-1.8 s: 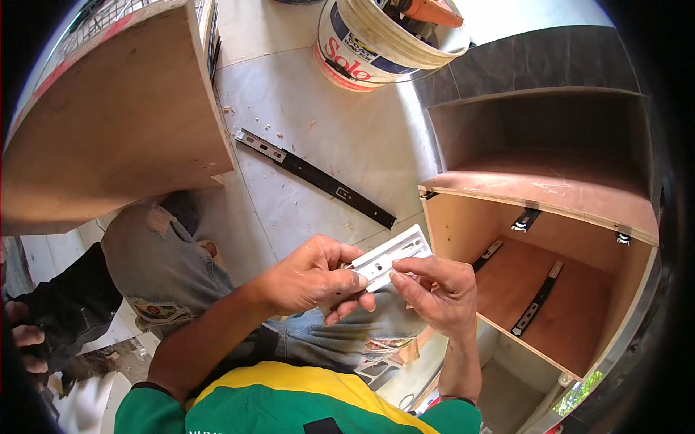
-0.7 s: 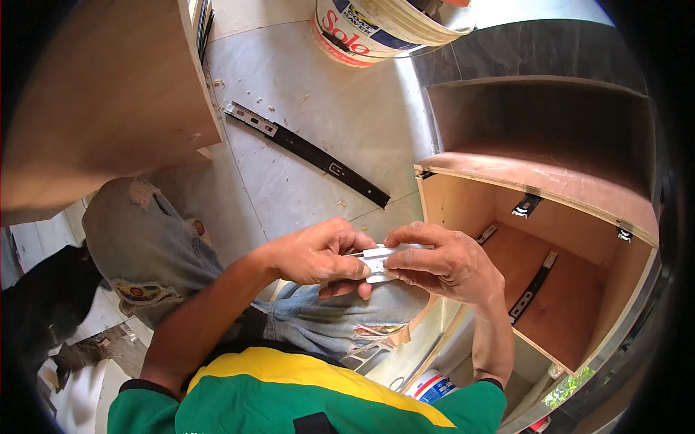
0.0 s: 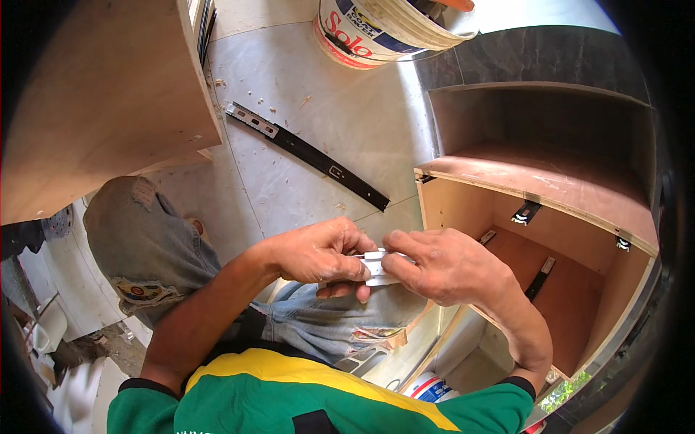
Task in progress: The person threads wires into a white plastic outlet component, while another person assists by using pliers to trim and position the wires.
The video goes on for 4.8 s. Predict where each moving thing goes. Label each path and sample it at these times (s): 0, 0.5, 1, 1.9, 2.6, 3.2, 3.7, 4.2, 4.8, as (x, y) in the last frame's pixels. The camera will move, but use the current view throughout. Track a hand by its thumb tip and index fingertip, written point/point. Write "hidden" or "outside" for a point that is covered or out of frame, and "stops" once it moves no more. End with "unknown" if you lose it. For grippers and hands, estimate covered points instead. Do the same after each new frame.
right hand: (403, 274)/(401, 263) (397, 276)/(401, 265) (400, 278)/(393, 268) (400, 281)/(390, 272) (404, 279)/(400, 267) (402, 281)/(392, 264) (395, 279)/(403, 274) (390, 284)/(396, 280) (388, 282)/(394, 271)

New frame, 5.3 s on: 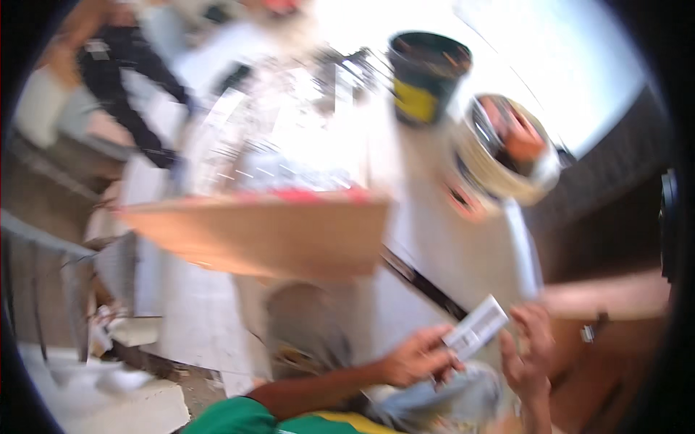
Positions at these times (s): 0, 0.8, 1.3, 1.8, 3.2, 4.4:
white plastic sliding component: (474, 330) (432, 301) (417, 287) (427, 294) (189, 96) (176, 140)
yellow and black pliers: hidden (61, 112) (347, 6) (553, 345) (495, 347) (301, 55)
left hand: (452, 354)/(463, 345) (419, 324)/(424, 323) (405, 315)/(414, 312) (416, 323)/(429, 315) (196, 117)/(210, 115) (174, 126)/(187, 118)

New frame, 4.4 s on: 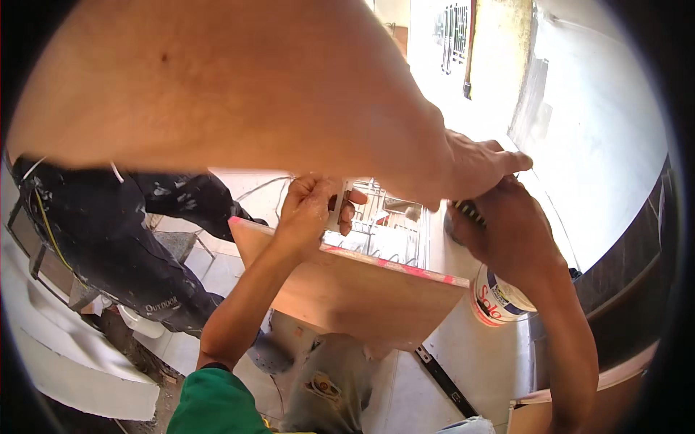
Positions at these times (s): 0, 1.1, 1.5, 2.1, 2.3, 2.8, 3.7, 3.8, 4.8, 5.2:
left hand: (339, 191)/(351, 192) (286, 207)/(286, 172) outside/(302, 429) outside outside (156, 396)/(162, 396) (163, 177)/(161, 184) (176, 156)/(174, 164) (371, 82)/(367, 86) (430, 86)/(426, 89)
right hand: (462, 213)/(459, 187) outside outside outside outside (392, 405)/(402, 418) (322, 156)/(325, 171) (333, 141)/(336, 156) (381, 88)/(375, 95) (518, 129)/(515, 132)

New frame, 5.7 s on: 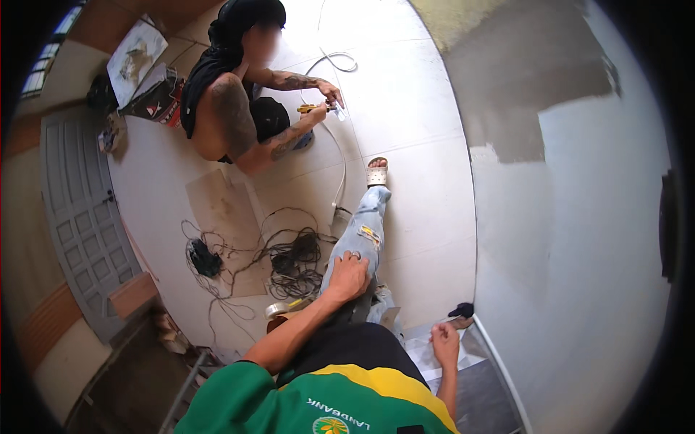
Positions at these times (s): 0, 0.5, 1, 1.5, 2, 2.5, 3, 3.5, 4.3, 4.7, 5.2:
left hand: (367, 277)/(363, 267) (404, 248)/(394, 254) (456, 247)/(446, 258) (402, 166)/(396, 164) (391, 162)/(383, 159) (394, 163)/(386, 161) (359, 120)/(362, 122) (345, 116)/(348, 114) stops
right hand: (437, 328)/(436, 331) (473, 266)/(479, 270) (477, 149)/(483, 153) (395, 83)/(396, 80) (357, 90)/(358, 90) (346, 94)/(345, 101) (342, 103)/(343, 109) stops

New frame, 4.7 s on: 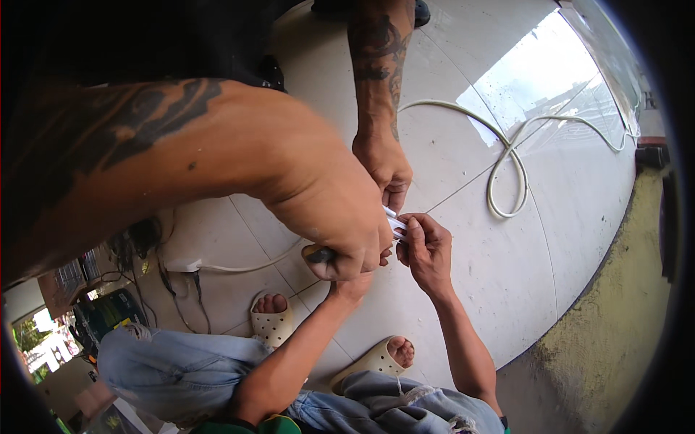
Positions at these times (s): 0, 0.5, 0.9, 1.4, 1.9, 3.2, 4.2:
white plastic sliding component: (395, 225) (387, 222) (382, 219) (384, 218) (380, 215) (372, 223) (378, 231)
left hand: (384, 235)/(384, 237) (384, 232)/(381, 235) (383, 230)/(380, 236) (358, 228)/(350, 199) (353, 224)/(352, 187) (379, 242)/(365, 206) (386, 249)/(369, 217)

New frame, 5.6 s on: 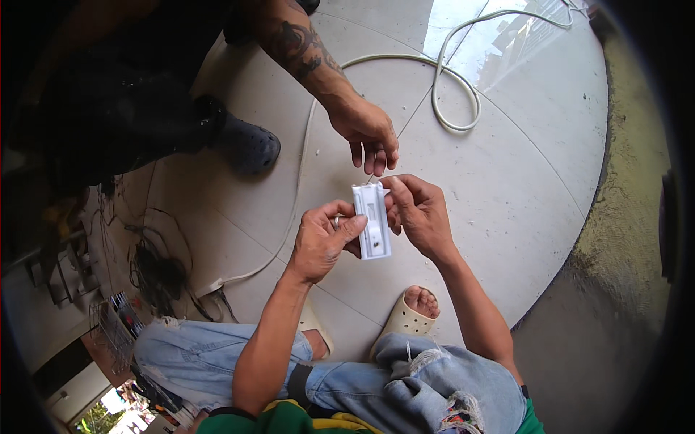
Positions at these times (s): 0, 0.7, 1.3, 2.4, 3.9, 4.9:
white plastic sliding component: (371, 220) (385, 211) (391, 241) (392, 262) (371, 274) (371, 274)
left hand: (364, 218)/(365, 220) (373, 202)/(368, 194) (380, 242)/(374, 231) (377, 290)/(374, 244) (322, 295)/(325, 257) (321, 296)/(323, 258)
right hand: (385, 192)/(378, 194) (401, 235)/(404, 207) (405, 258)/(397, 223) (405, 282)/(397, 244) (409, 290)/(407, 253) (411, 288)/(412, 252)

